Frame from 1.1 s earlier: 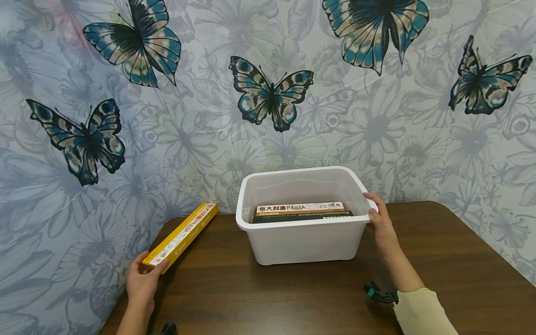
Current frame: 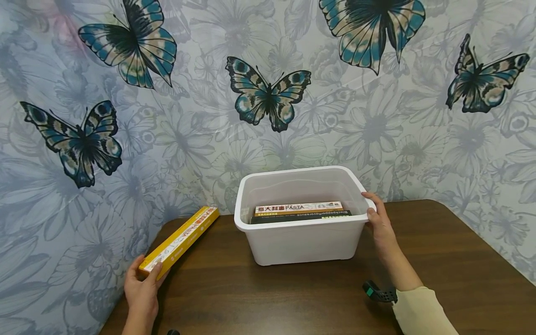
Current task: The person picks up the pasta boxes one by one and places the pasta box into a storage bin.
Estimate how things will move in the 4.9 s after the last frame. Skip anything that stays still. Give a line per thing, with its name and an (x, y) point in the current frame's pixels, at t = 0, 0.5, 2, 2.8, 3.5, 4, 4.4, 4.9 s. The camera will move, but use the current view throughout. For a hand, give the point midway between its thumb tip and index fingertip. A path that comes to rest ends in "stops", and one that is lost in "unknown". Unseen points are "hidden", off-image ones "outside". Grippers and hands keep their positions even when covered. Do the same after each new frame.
yellow pasta box: (181, 242) (179, 237) (206, 201) (238, 199) (250, 201) (260, 202) (268, 200) (283, 198)
left hand: (148, 259) (144, 257) (164, 223) (191, 213) (202, 201) (217, 194) (226, 193) (240, 191)

